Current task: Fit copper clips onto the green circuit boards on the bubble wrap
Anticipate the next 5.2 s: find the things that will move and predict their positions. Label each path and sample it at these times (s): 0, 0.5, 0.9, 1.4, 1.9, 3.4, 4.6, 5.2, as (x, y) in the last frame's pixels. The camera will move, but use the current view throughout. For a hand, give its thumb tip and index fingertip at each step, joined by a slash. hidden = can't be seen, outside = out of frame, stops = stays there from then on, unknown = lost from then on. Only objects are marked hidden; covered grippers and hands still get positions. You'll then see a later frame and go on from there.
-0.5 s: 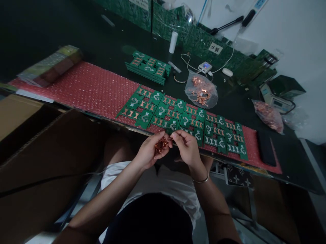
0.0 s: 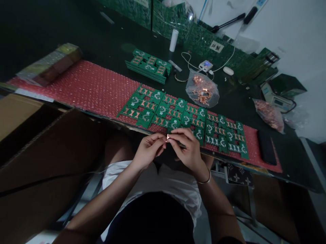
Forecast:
handful of copper clips: (159, 144) (155, 143) (152, 143) (151, 140) (162, 144) hidden hidden hidden
copper clip: (168, 137) (166, 124) stops
copper clip: hidden hidden hidden hidden (167, 138) (183, 128) stops
left hand: (168, 138)/(167, 144) (158, 132)/(163, 136) (156, 131)/(162, 135) (155, 129)/(162, 132) (167, 131)/(172, 135) (179, 138)/(179, 136) (186, 139)/(187, 143) (185, 138)/(186, 143)
right hand: (171, 140)/(167, 138) (168, 127)/(164, 126) (167, 126)/(163, 125) (166, 131)/(162, 127) (170, 139)/(170, 141) (184, 134)/(179, 132) (192, 135)/(187, 133) (190, 134)/(185, 133)

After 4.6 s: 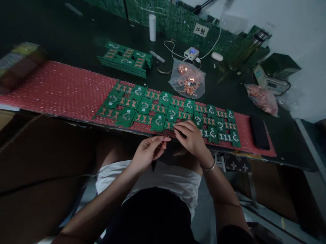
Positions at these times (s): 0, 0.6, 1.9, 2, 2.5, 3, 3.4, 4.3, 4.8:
copper clip: hidden hidden (173, 142) (176, 137) (179, 128) stops
copper clip: hidden hidden hidden hidden hidden hidden hidden (200, 146) (200, 137)
left hand: (166, 136)/(170, 139) (164, 135)/(169, 139) (178, 140)/(176, 145) (176, 139)/(176, 143) (172, 137)/(176, 139) (168, 131)/(174, 133) (174, 132)/(179, 136) (201, 146)/(197, 149) (199, 140)/(196, 143)
right hand: (176, 131)/(171, 129) (174, 129)/(169, 129) (177, 149)/(171, 144) (180, 142)/(175, 139) (181, 131)/(175, 129) (178, 139)/(174, 134) (174, 145)/(173, 141) (198, 154)/(200, 146) (202, 142)/(198, 137)

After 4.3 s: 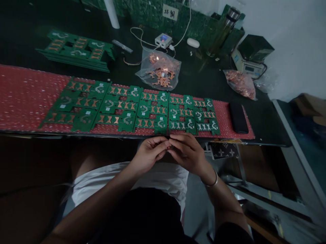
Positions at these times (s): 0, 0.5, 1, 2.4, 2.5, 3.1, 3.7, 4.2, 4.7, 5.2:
copper clip: (169, 143) (171, 133) (172, 124) stops
copper clip: hidden hidden hidden (175, 136) (176, 136) (178, 145) (180, 146) (177, 146) (180, 131) (178, 125)
left hand: (171, 142)/(170, 146) (169, 136)/(169, 140) (163, 133)/(168, 134) (176, 134)/(174, 144) (179, 137)/(175, 147) (183, 144)/(178, 146) (183, 145)/(179, 146) (181, 145)/(177, 149) (175, 139)/(175, 142) (167, 133)/(173, 140)
right hand: (171, 152)/(169, 143) (175, 137)/(169, 134) (174, 129)/(169, 127) (180, 147)/(173, 143) (180, 147)/(174, 143) (183, 149)/(177, 144) (183, 154)/(180, 150) (180, 154)/(179, 150) (182, 138)/(177, 135) (181, 129)/(175, 128)

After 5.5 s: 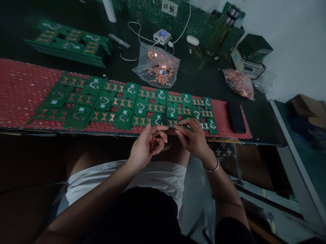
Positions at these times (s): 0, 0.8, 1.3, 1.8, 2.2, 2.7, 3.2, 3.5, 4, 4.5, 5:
handful of copper clips: (154, 144) hidden hidden hidden (164, 145) (168, 146) hidden hidden hidden hidden (180, 154)
copper clip: hidden (171, 138) (182, 124) stops
copper clip: hidden hidden hidden hidden hidden (172, 139) (182, 138) (184, 143) (199, 124) stops
copper clip: hidden hidden hidden hidden hidden hidden hidden hidden (190, 141) (188, 139) (206, 128)
left hand: (155, 122)/(168, 129) (174, 137)/(171, 143) (176, 137)/(179, 141) (171, 131)/(177, 139) (161, 122)/(174, 132) (172, 128)/(175, 142) (184, 139)/(179, 148) (186, 140)/(182, 150) (189, 141)/(188, 148) (189, 140)/(188, 145) (190, 142)/(194, 146)
right hand: (177, 132)/(172, 128) (174, 145)/(169, 141) (186, 128)/(182, 126) (184, 127)/(178, 125) (170, 144)/(167, 140) (176, 143)/(174, 142) (183, 146)/(181, 142) (187, 148)/(186, 144) (201, 128)/(197, 125) (198, 134)/(196, 129) (204, 135)/(201, 131)

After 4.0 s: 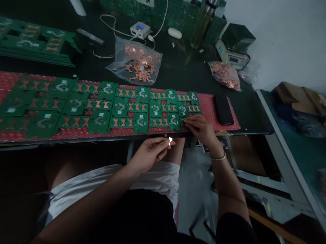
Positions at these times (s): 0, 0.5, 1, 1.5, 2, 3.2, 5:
copper clip: (170, 140) (168, 138) (188, 125) (189, 121) (189, 122) (189, 122) hidden
left hand: (172, 140)/(172, 147) (172, 139)/(172, 144) (172, 141)/(177, 145) (171, 140)/(175, 143) (165, 138)/(173, 139) (180, 147)/(177, 151) (115, 22)/(141, 44)
right hand: (187, 125)/(182, 122) (183, 131)/(181, 127) (190, 132)/(185, 128) (192, 125)/(186, 121) (192, 127)/(186, 123) (179, 152)/(174, 149) (190, 114)/(187, 106)

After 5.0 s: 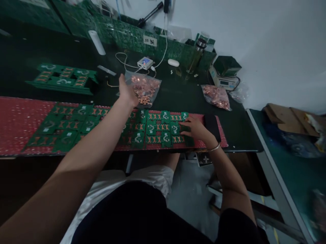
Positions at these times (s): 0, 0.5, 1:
green circuit board: (181, 129) (166, 128) (158, 130)
left hand: (125, 71)/(143, 81) (48, 106)/(73, 108) outside/(7, 116)
right hand: (181, 133)/(179, 125) (167, 129)/(168, 124) (160, 133)/(161, 128)

